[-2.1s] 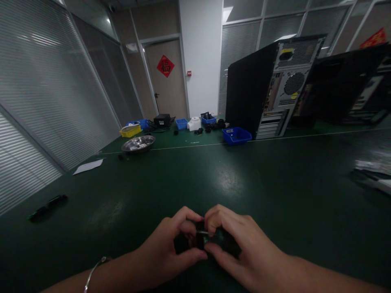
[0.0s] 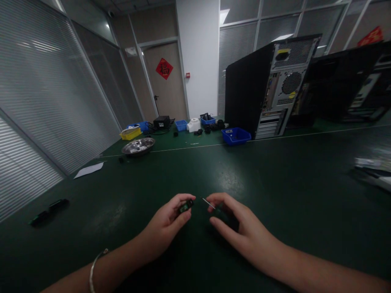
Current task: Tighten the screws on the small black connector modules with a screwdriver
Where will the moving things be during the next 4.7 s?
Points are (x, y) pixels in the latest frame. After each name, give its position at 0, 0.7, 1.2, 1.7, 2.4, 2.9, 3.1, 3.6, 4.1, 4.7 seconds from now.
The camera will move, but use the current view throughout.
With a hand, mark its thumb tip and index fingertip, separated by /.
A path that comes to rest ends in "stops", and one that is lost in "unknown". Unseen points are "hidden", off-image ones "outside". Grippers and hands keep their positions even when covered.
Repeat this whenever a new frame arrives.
screwdriver with green and black handle: (219, 212) (217, 221) (218, 224) (217, 223) (216, 228) (215, 230) (218, 220) (217, 219) (218, 223) (218, 223)
small black connector module housing: (186, 205) (191, 212) (191, 218) (192, 216) (190, 211) (192, 210) (193, 209) (191, 212) (192, 215) (194, 216)
tiny green circuit board: (184, 208) (189, 213) (189, 217) (189, 214) (193, 210) (196, 210) (195, 209) (189, 212) stops
left hand: (191, 210)/(196, 199) (194, 219)/(200, 209) (195, 223)/(202, 217) (196, 222)/(201, 212) (191, 209)/(191, 200) (195, 218)/(195, 202) (195, 216)/(195, 198) (197, 220)/(202, 206) (195, 219)/(202, 210) (195, 220)/(200, 211)
right hand: (214, 219)/(207, 207) (214, 226)/(196, 215) (214, 229)/(195, 217) (212, 228)/(195, 213) (212, 236)/(194, 224) (213, 237)/(194, 223) (213, 226)/(196, 211) (213, 224)/(197, 210) (214, 227)/(196, 214) (213, 228)/(196, 214)

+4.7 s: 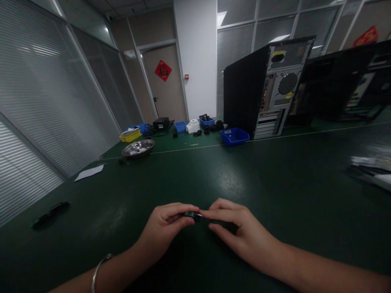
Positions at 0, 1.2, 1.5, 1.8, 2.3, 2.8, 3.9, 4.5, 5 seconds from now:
screwdriver with green and black handle: (217, 222) (216, 222) (217, 215) (218, 214) (217, 218) (217, 214) (217, 219) (219, 212) (219, 213)
small black connector module housing: (193, 216) (193, 216) (189, 214) (191, 215) (193, 215) (195, 216) (192, 214) (194, 225) (200, 237)
tiny green circuit board: (190, 214) (190, 214) hidden hidden hidden (197, 216) (189, 211) (197, 224) (205, 237)
left hand: (194, 220)/(199, 211) (195, 221)/(198, 210) (192, 215)/(199, 216) (200, 243)/(213, 253) (208, 278)/(205, 240) (196, 222)/(203, 210) (194, 215)/(197, 208) (197, 232)/(206, 220) (202, 253)/(213, 232)
right hand: (211, 227)/(195, 214) (210, 226)/(194, 213) (212, 219)/(197, 206) (212, 217)/(199, 205) (214, 224)/(206, 220) (212, 218)/(203, 211) (211, 223)/(197, 215) (212, 213)/(201, 207) (212, 214)/(202, 208)

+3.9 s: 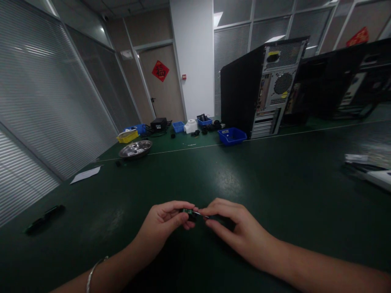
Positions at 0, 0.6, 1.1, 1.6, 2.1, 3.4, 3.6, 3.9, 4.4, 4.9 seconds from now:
screwdriver with green and black handle: (214, 219) (217, 212) (216, 213) (216, 213) (215, 213) (216, 229) (215, 232) (215, 231) (217, 226) (219, 222)
small black connector module housing: (190, 215) (192, 225) (198, 238) (195, 239) (195, 237) (196, 233) (195, 234) (195, 234) (196, 233) (160, 179)
tiny green circuit board: (186, 212) (195, 224) (203, 237) (202, 243) (205, 241) hidden hidden hidden (200, 236) hidden
left hand: (192, 215)/(195, 208) (194, 233)/(204, 220) (200, 254)/(211, 232) (203, 271)/(212, 240) (207, 267)/(206, 232) (206, 253)/(207, 233) (207, 253)/(206, 240) (207, 254)/(207, 241) (204, 249)/(212, 229) (161, 182)/(164, 175)
right hand: (208, 223)/(194, 216) (209, 213)/(199, 207) (209, 214)/(199, 208) (209, 214)/(199, 209) (209, 213)/(199, 209) (212, 235)/(202, 234) (213, 241)/(203, 242) (209, 239)/(201, 240) (207, 234)/(205, 234) (210, 226)/(204, 228)

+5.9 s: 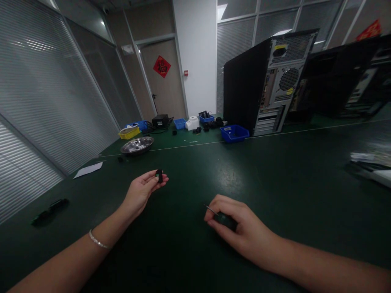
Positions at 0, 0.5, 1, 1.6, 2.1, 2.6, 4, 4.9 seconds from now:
small black connector module housing: (160, 176) (171, 182) (191, 202) (190, 206) (190, 209) (191, 212) (189, 202) (190, 209)
left hand: (160, 178)/(162, 171) (171, 184)/(174, 177) (186, 203)/(194, 197) (192, 215)/(196, 204) (192, 215)/(197, 208) (194, 217)/(198, 209) (190, 208)/(193, 197) (192, 214)/(194, 204)
right hand: (211, 224)/(206, 226) (212, 223)/(206, 225) (211, 220)/(205, 220) (213, 222)/(196, 208) (214, 223)/(196, 210) (212, 224)/(195, 210) (211, 221)/(195, 206) (211, 222)/(196, 212)

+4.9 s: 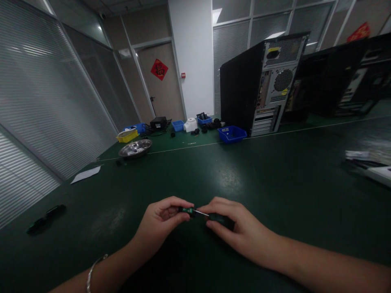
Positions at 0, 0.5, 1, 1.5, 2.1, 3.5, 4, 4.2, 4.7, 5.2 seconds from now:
screwdriver with green and black handle: (214, 217) (213, 216) (213, 216) (215, 213) (214, 213) (219, 240) (217, 238) (216, 239) (222, 214) (220, 220)
small black connector module housing: (189, 212) (190, 212) (190, 212) (189, 226) (189, 228) (187, 207) (188, 207) (188, 207) (198, 223) (198, 229)
tiny green circuit board: (187, 210) (187, 209) (187, 209) (192, 227) hidden hidden hidden hidden (208, 218) (202, 230)
left hand: (190, 216)/(192, 206) (190, 215)/(191, 206) (191, 216)/(191, 206) (190, 217)/(196, 223) (202, 249)/(205, 228) (191, 218)/(192, 197) (191, 218)/(192, 198) (192, 219)/(193, 198) (203, 245)/(203, 215) (210, 255)/(206, 225)
right hand: (210, 224)/(194, 214) (209, 225)/(196, 213) (209, 225)/(195, 211) (210, 219)/(198, 209) (210, 220)/(198, 210) (234, 255)/(214, 252) (227, 260)/(211, 246) (226, 255)/(210, 248) (216, 228)/(215, 222) (209, 238)/(215, 233)

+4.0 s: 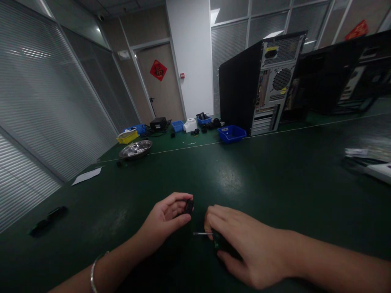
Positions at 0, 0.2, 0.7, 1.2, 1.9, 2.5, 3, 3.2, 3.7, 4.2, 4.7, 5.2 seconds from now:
screwdriver with green and black handle: (218, 238) (216, 238) (222, 213) (221, 219) (219, 224) (220, 222) (220, 220) (219, 218) (216, 218) (215, 215) stops
small black connector module housing: (189, 207) (188, 207) (198, 223) (198, 229) (202, 223) (175, 193) (173, 192) (179, 196) (184, 201) (190, 209) stops
tiny green circuit board: hidden hidden (208, 218) (203, 229) (205, 224) (190, 210) (181, 200) (177, 197) (182, 203) (187, 210) stops
left hand: (192, 218)/(192, 198) (192, 219)/(193, 198) (203, 244)/(204, 215) (211, 254)/(207, 225) (208, 241)/(204, 219) (177, 195)/(176, 185) (175, 192)/(175, 182) (180, 197)/(181, 186) (182, 201)/(189, 193) (191, 213)/(198, 202) (192, 217)/(194, 206) (192, 216)/(195, 206)
right hand: (228, 259)/(212, 246) (227, 253)/(211, 247) (216, 227)/(215, 221) (210, 237)/(216, 232) (212, 234)/(212, 232) (211, 234)/(212, 230) (212, 232)/(214, 230) (212, 230)/(208, 224) (212, 228)/(204, 224) (213, 223)/(203, 211) (210, 220)/(198, 210) (212, 222)/(197, 212)

